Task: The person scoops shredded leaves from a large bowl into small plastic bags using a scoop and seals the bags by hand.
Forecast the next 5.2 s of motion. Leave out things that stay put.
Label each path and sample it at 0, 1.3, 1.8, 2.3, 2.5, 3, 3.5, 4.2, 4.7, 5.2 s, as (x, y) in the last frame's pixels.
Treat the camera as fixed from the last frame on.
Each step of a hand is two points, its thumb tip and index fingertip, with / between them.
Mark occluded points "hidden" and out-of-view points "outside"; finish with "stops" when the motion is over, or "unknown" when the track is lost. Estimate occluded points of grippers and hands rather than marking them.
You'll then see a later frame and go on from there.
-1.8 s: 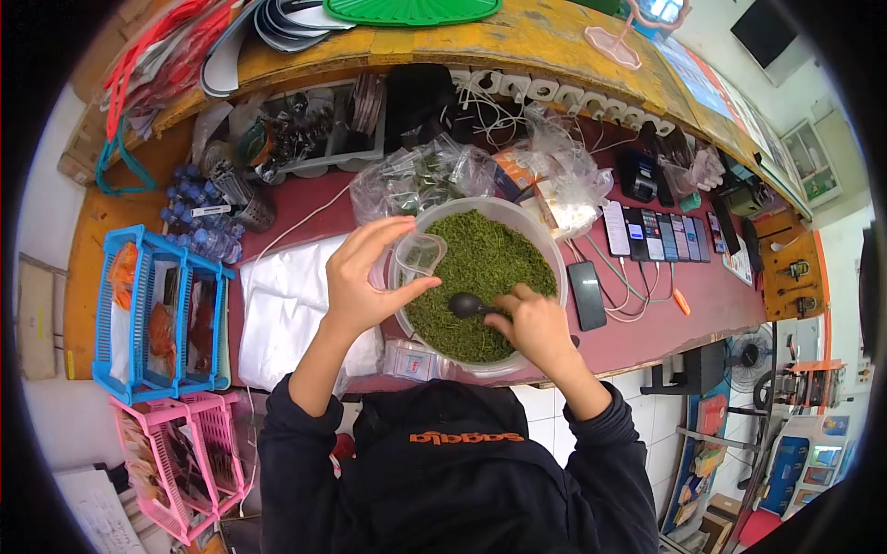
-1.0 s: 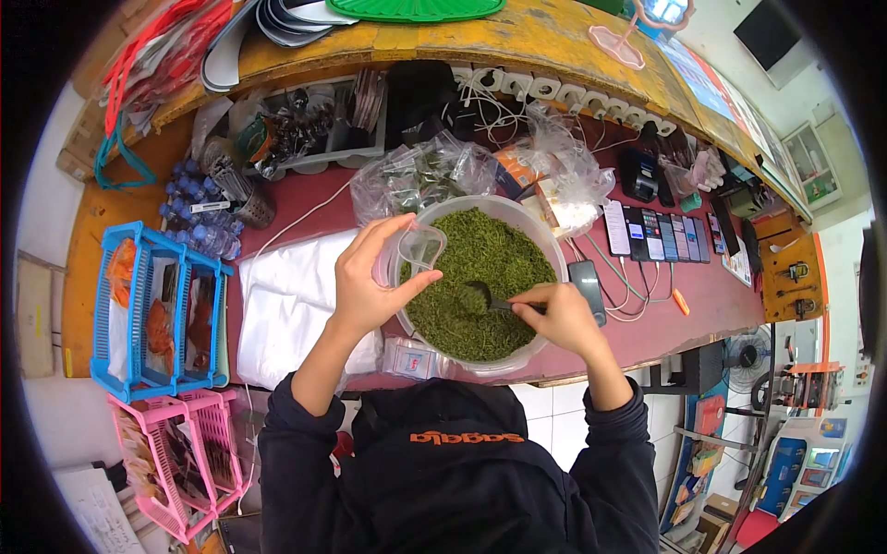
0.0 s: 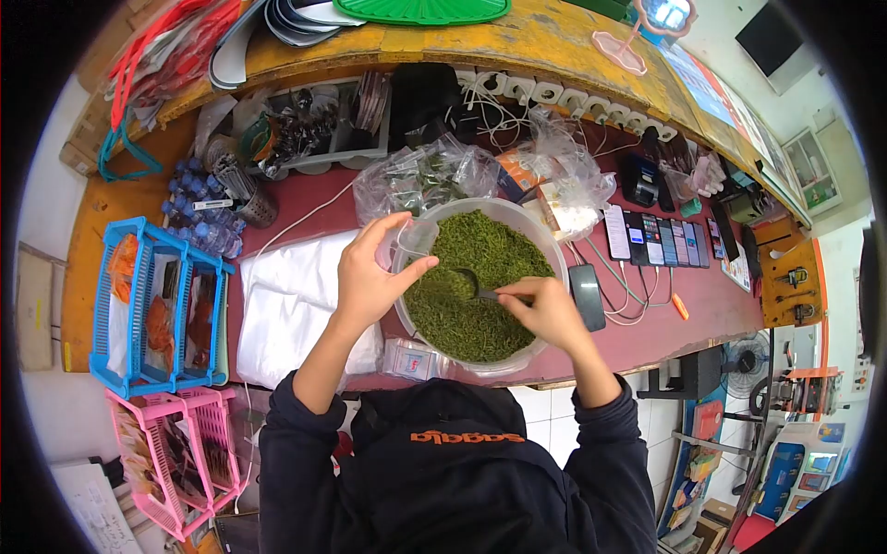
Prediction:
black long-handled scoop: (481, 292) hidden hidden hidden hidden hidden hidden (476, 254) (506, 285) (512, 259)
small clear zip bag: (416, 241) (469, 301) (459, 280) hidden hidden hidden hidden hidden hidden hidden
small clear zip bag: hidden hidden hidden (478, 291) (490, 276) (478, 289) (486, 307) (425, 254) (424, 247) (478, 270)
bunch of empty clear zip bags: (387, 253) (421, 273) (435, 298) (449, 322) (447, 321) (440, 365) (420, 327) (392, 267) (393, 259) (409, 267)
left hand: (427, 259)/(405, 217) (463, 274)/(468, 268) (431, 262)/(433, 258) (498, 268)/(514, 272) (487, 261)/(502, 256) (494, 317)/(480, 319) (468, 317)/(472, 275) (442, 279)/(420, 225) (437, 269)/(413, 219) (495, 293)/(476, 245)
right hand: (503, 301)/(500, 291) (504, 282)/(506, 283) (509, 304)/(514, 304) (492, 284)/(499, 278) (506, 276)/(509, 274) (495, 313)/(503, 330) (520, 317)/(515, 307) (507, 280)/(496, 268) (528, 298)/(531, 291) (555, 288)/(554, 279)

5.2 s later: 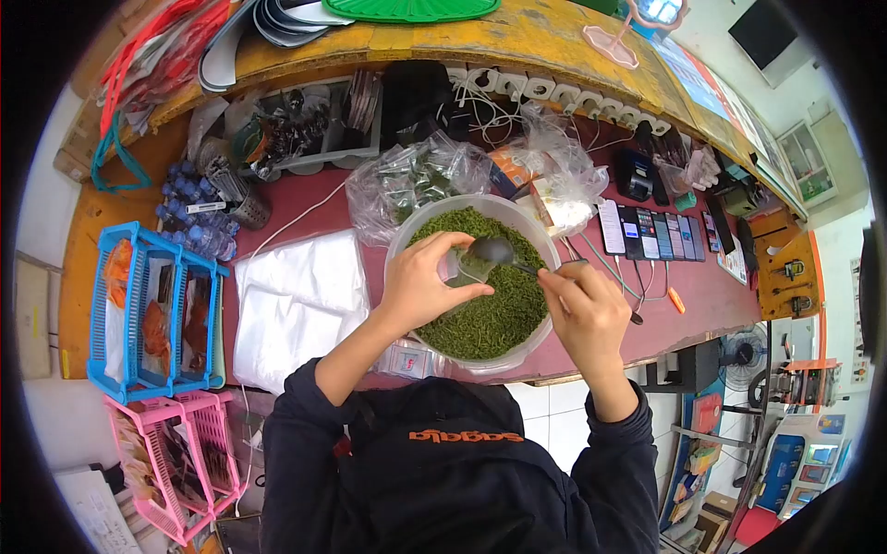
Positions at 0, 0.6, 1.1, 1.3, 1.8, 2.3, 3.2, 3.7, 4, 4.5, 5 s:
black long-handled scoop: (504, 255) (495, 323) (495, 323) (495, 323) (495, 323) (495, 323) (495, 323) (495, 323) (495, 323) (498, 326) (459, 310)
small clear zip bag: (470, 267) (468, 274) (477, 301) (473, 304) (440, 202) hidden hidden hidden hidden hidden hidden
small clear zip bag: hidden hidden hidden hidden hidden hidden (482, 289) (503, 318) (498, 320) (439, 287) (397, 263)
bunch of empty clear zip bags: (401, 265) (420, 274) (431, 292) (421, 300) hidden hidden hidden hidden hidden (407, 299) (365, 281)
left hand: (488, 289)/(468, 242) (459, 282)/(456, 251) (464, 283)/(468, 280) (459, 290)/(461, 288) (463, 210)/(457, 190) (391, 273)/(395, 258) (487, 321)/(477, 316) (487, 312)/(463, 325) (471, 311)/(461, 308) (443, 309)/(441, 265) (411, 288)/(393, 231)
right hand: (549, 283)/(547, 275) (488, 292)/(484, 276) (485, 294)/(490, 292) (489, 300)/(493, 300) (497, 273)/(502, 261) (494, 279)/(489, 271) (486, 327)/(502, 331) (527, 324)/(528, 322) (517, 331)/(515, 324) (524, 323)/(528, 307) (479, 317)/(480, 313)

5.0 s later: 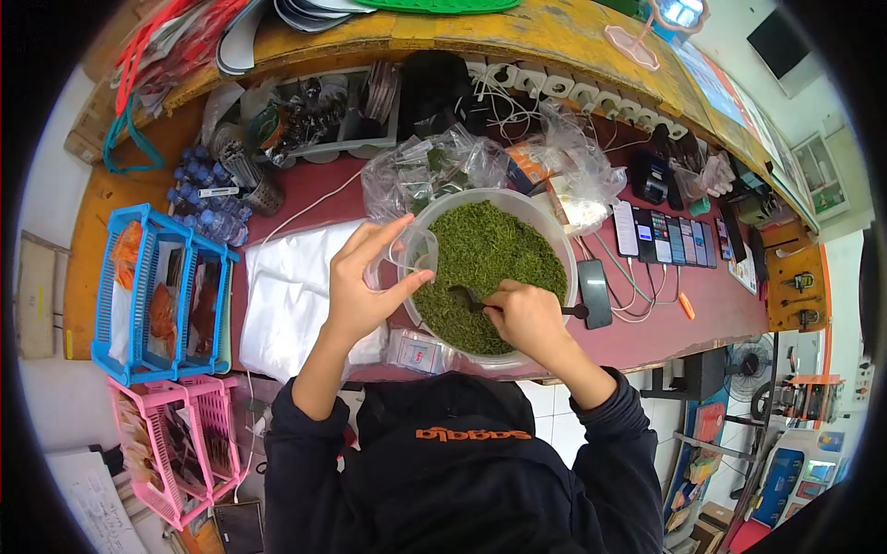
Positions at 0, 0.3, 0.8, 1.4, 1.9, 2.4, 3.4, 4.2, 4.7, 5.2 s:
black long-handled scoop: (473, 303) (469, 306) (521, 274) (478, 313) (478, 313) (478, 313) (478, 313) (478, 313) hidden hidden
small clear zip bag: (413, 252) (416, 246) (445, 253) (472, 254) (474, 284) (483, 290) (412, 163) hidden hidden hidden
small clear zip bag: hidden hidden hidden hidden hidden hidden hidden (505, 254) (499, 292) (515, 309)
bunch of empty clear zip bags: (380, 269) (383, 263) (422, 267) (461, 271) (424, 260) (444, 292) hidden hidden hidden hidden
left hand: (427, 278)/(410, 219) (429, 272)/(407, 214) (455, 278)/(439, 226) (480, 278)/(462, 236) (467, 266)/(469, 265) (483, 283)/(484, 280) (393, 134)/(393, 125) (479, 264)/(473, 257) (490, 314)/(476, 318) (511, 321)/(514, 283)
right hand: (493, 311)/(493, 307) (479, 314)/(481, 309) (536, 284)/(538, 279) (519, 277)/(521, 267) (500, 279)/(504, 277) (495, 289)/(498, 286) (546, 280)/(546, 282) (527, 280)/(530, 277) (527, 290)/(534, 302) (515, 314)/(513, 296)

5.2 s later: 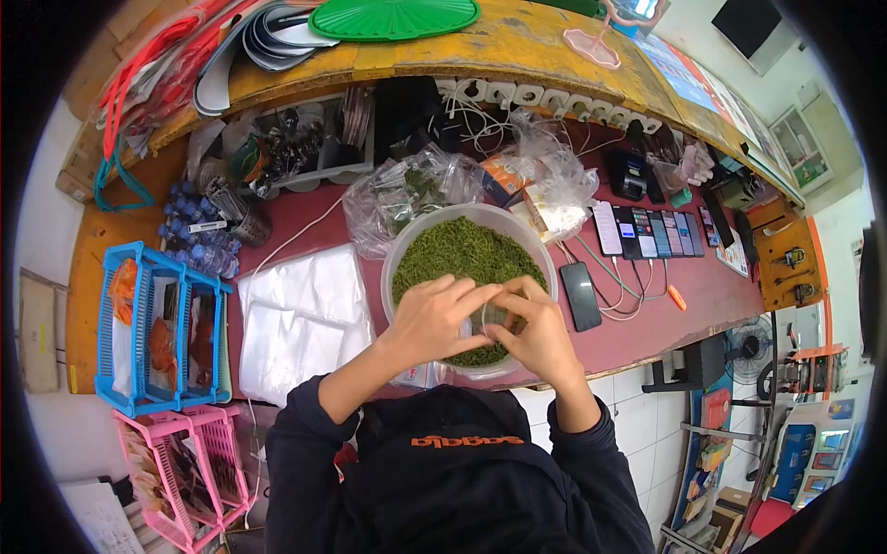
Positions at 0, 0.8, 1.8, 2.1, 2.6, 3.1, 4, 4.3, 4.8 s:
black long-handled scoop: hidden (471, 331) (527, 283) stops
small clear zip bag: (492, 319) (402, 270) (461, 286) (451, 300) (465, 313) (411, 183) hidden hidden hidden
small clear zip bag: hidden hidden hidden hidden hidden hidden (465, 328) (475, 280) (469, 311)
bunch of empty clear zip bags: hidden (375, 288) (399, 289) (405, 290) (427, 314) (434, 328) (445, 351) (439, 361) (429, 377)
left hand: (489, 331)/(488, 294) (425, 298)/(398, 235) (478, 306)/(455, 256) (444, 290)/(448, 284) (463, 307)/(462, 303) (404, 166)/(397, 146) (479, 281)/(500, 280) (452, 282)/(454, 284) (474, 320)/(458, 325)
right hand: (493, 324)/(489, 306) (487, 334)/(486, 330) (480, 296)/(480, 284) (480, 294)/(481, 280) (472, 308)/(475, 306) (498, 265)/(502, 257) (484, 302)/(479, 293) (501, 297)/(506, 294) (476, 316)/(488, 323)

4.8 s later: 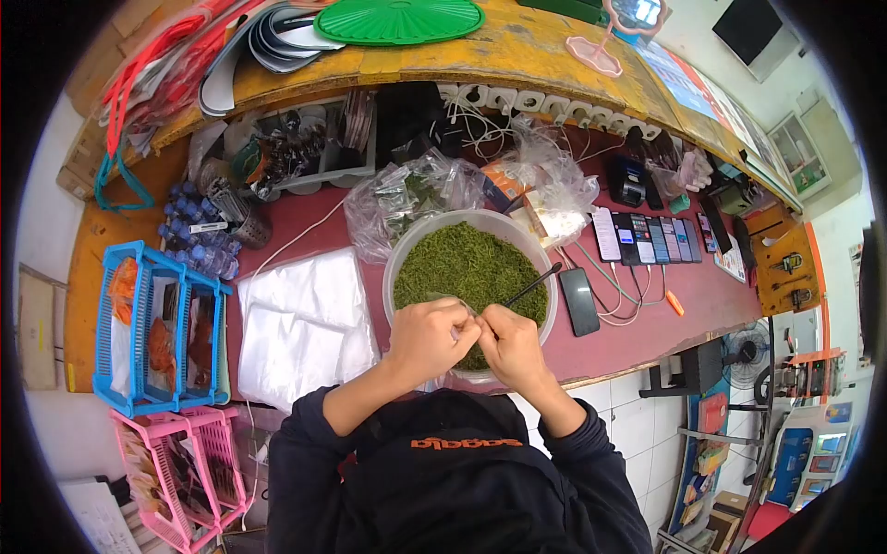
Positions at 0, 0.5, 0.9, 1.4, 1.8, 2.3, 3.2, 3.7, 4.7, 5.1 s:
black long-handled scoop: (521, 294) (521, 294) (521, 294) (473, 320) (452, 326) (495, 273) (549, 325) stops
small clear zip bag: (471, 316) (461, 297) (474, 321) (420, 278) (402, 270) (452, 284) (456, 312) (460, 304) hidden hidden
bunch of empty clear zip bags: (431, 381) (438, 383) (416, 344) (389, 292) (374, 285) (387, 288) (409, 292) (398, 298) (439, 343) (441, 333)
left hand: (476, 325)/(460, 330) (493, 319)/(474, 323) (461, 314)/(452, 298) (428, 303)/(418, 252) (417, 296)/(401, 240) (461, 306)/(451, 263) (448, 291)/(450, 288) (437, 284)/(436, 280) (478, 289)/(493, 271) (469, 289)/(485, 268)
right hand: (478, 321)/(490, 327) (499, 307)/(509, 317) (504, 331)/(505, 319) (507, 313)/(498, 309) (475, 336)/(466, 327) (527, 301)/(522, 290) (481, 300)/(483, 297) (491, 311)/(495, 311) (484, 291)/(491, 286) (488, 287)/(488, 281)

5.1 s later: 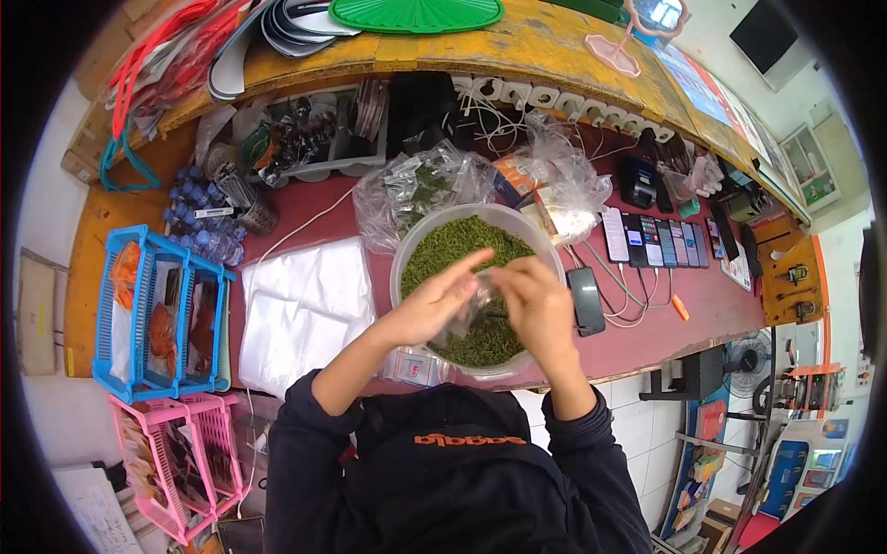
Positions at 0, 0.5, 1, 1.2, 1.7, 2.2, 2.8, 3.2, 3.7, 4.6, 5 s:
black long-handled scoop: (496, 316) (496, 316) (496, 316) (496, 316) (496, 316) (469, 293) (453, 315) (507, 286) (517, 287) (476, 315) (476, 315)
small clear zip bag: (478, 294) (467, 297) (464, 300) (479, 299) (495, 318) (425, 260) (412, 256) (439, 271) (458, 268) (466, 261) (468, 287)
bunch of empty clear zip bags: (449, 328) (432, 374) (429, 374) (432, 377) (411, 330) (390, 277) (381, 271) hidden hidden (440, 267) (416, 270)
left hand: (479, 284)/(496, 264) (486, 325)/(475, 329) (477, 316)/(463, 323) (474, 323)/(456, 323) (492, 333)/(495, 289) (438, 287)/(418, 231) (429, 284)/(403, 226) (451, 297)/(435, 249) (475, 293)/(451, 248) (456, 267)/(456, 240) (458, 267)/(464, 264)
right hand: (499, 283)/(500, 277) (481, 323)/(495, 339) (478, 331)/(487, 326) (504, 301)/(514, 309) (500, 325)/(498, 308) (497, 298)/(486, 282) (478, 327)/(467, 313) (526, 299)/(521, 287) (535, 297)/(537, 283) (486, 265)/(492, 256) (499, 277)/(503, 279)

